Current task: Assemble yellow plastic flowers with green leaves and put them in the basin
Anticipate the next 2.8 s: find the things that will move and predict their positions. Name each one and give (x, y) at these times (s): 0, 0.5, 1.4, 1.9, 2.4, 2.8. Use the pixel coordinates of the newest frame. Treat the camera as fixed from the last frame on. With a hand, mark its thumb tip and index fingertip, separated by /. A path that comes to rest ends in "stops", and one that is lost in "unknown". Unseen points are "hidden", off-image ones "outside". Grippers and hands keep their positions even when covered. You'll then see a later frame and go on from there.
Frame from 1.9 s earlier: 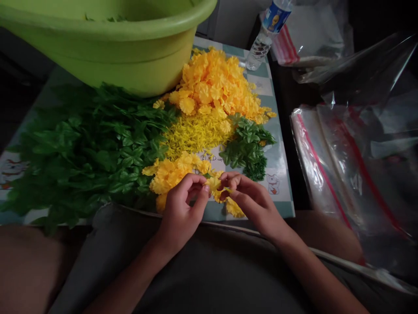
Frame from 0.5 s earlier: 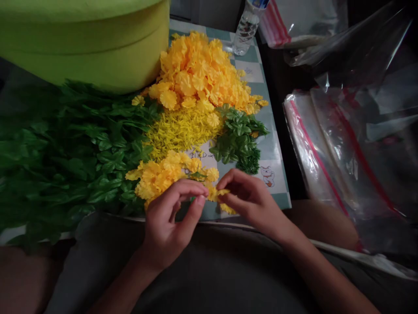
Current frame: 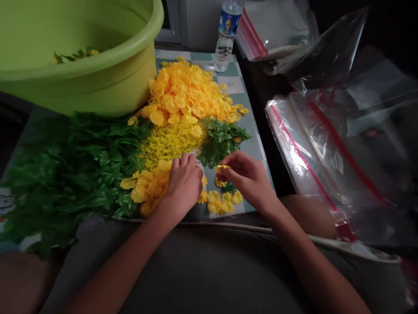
yellow plastic flower: (221, 168) (231, 166) hidden hidden hidden hidden
right hand: (220, 169)/(225, 168) (231, 168)/(235, 165) unknown

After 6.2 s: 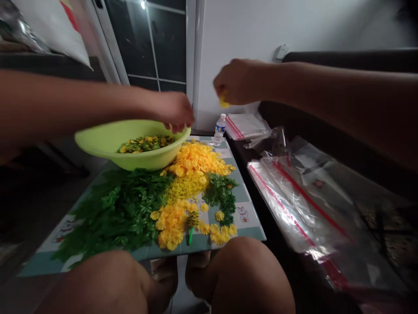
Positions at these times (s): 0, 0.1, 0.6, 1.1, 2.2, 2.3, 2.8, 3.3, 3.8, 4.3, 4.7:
yellow plastic flower: (223, 99) (210, 106) (209, 190) (215, 194) (215, 188) (214, 189) (206, 190) (188, 186) (206, 184) (203, 188) (201, 191)
right hand: (232, 102)/(229, 103) (216, 110)/(210, 108) (209, 191)/(211, 190) (215, 196)/(218, 194) (215, 190)/(216, 187) (213, 191)/(214, 188) (204, 192)/(205, 189) (186, 186)/(185, 184) (204, 185)/(205, 185) (202, 190)/(202, 190) (199, 193)/(199, 192)

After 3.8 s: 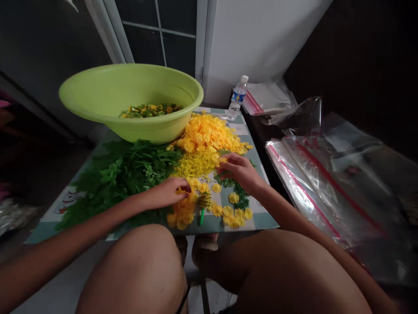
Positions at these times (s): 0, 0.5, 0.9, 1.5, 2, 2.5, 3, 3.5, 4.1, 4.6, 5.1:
yellow plastic flower: (222, 161) (219, 167) (215, 169) (220, 173) (242, 192) (242, 187) (244, 164) (253, 184) (251, 189) (257, 168) (250, 152)
small green plastic leaf: hidden hidden hidden (195, 160) (229, 172) (233, 179) hidden hidden hidden hidden hidden
left hand: (186, 194)/(189, 195) (165, 210)/(165, 211) (166, 219)/(164, 216) (191, 164)/(187, 162) (228, 182)/(229, 177) (229, 187)/(239, 184) (230, 195)/(227, 192) (227, 202)/(225, 205) (226, 200)/(222, 204) (224, 197)/(219, 204) (241, 178)/(239, 169)
right hand: (220, 163)/(220, 163) (217, 169)/(217, 168) (213, 172)/(212, 171) (217, 177)/(219, 171) (245, 196)/(244, 198) (243, 189)/(253, 186) (245, 167)/(241, 161) (252, 184)/(250, 183) (251, 190)/(247, 189) (257, 168)/(258, 170) (246, 154)/(250, 153)

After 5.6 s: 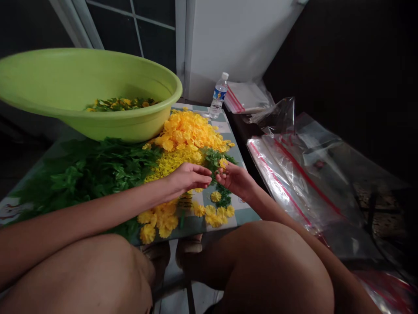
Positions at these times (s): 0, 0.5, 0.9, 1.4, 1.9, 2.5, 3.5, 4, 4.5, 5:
yellow plastic flower: (223, 163) (221, 179) (222, 182) (223, 180) hidden hidden (231, 226) (234, 225) (195, 232) (186, 232)
small green plastic leaf: hidden hidden hidden hidden hidden hidden (226, 211) (229, 212) (194, 217) (212, 201)
small green plastic calyx: hidden hidden hidden hidden (211, 181) (148, 199) (221, 188) (219, 198) hidden hidden
left hand: (213, 180)/(212, 175) (208, 190)/(209, 188) (214, 193)/(216, 192) (220, 193)/(219, 191) (217, 173)/(206, 158) unknown
right hand: (221, 167)/(224, 165) (218, 179)/(222, 179) (218, 182)/(222, 183) (220, 178)/(224, 179) unknown

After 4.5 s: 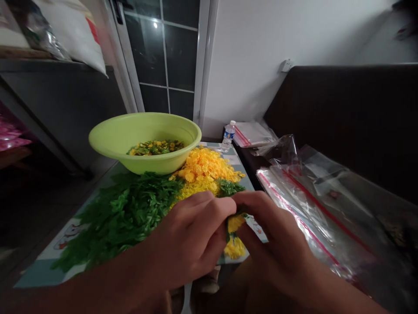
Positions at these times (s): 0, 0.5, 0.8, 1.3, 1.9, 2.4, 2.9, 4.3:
yellow plastic flower: (235, 222) (231, 223) (245, 225) (256, 204) (254, 200) (225, 211) hidden hidden
small green plastic leaf: (234, 215) (241, 209) (245, 206) (250, 201) (250, 195) hidden hidden hidden
green-handled needle tool: (203, 246) (203, 246) (203, 246) (203, 246) (203, 246) (203, 246) (203, 246) (216, 206)
stack of assembled yellow flowers with leaves: (213, 222) (213, 222) (213, 222) (213, 222) (213, 222) (213, 222) (213, 222) (228, 186)
left hand: (217, 220)/(241, 217) (209, 227)/(237, 221) (221, 230)/(249, 228) (238, 210)/(248, 203) (255, 213)/(252, 196) (220, 200)/(211, 210) (201, 207)/(191, 213) (229, 201)/(225, 210)
right hand: (238, 224)/(228, 213) (232, 221)/(229, 228) (241, 222)/(247, 230) (255, 204)/(255, 201) (257, 203)/(259, 199) (244, 187)/(238, 183) (243, 189)/(238, 184) (243, 195)/(240, 180)

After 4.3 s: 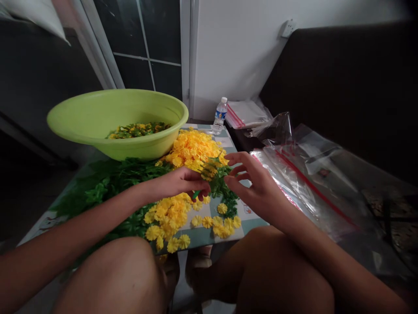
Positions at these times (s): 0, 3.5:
green-handled needle tool: (196, 193) (123, 154)
stack of assembled yellow flowers with leaves: (210, 170) (127, 94)
left hand: (212, 186)/(208, 196) (147, 153)/(148, 159)
right hand: (226, 179)/(223, 163) (166, 119)/(172, 84)

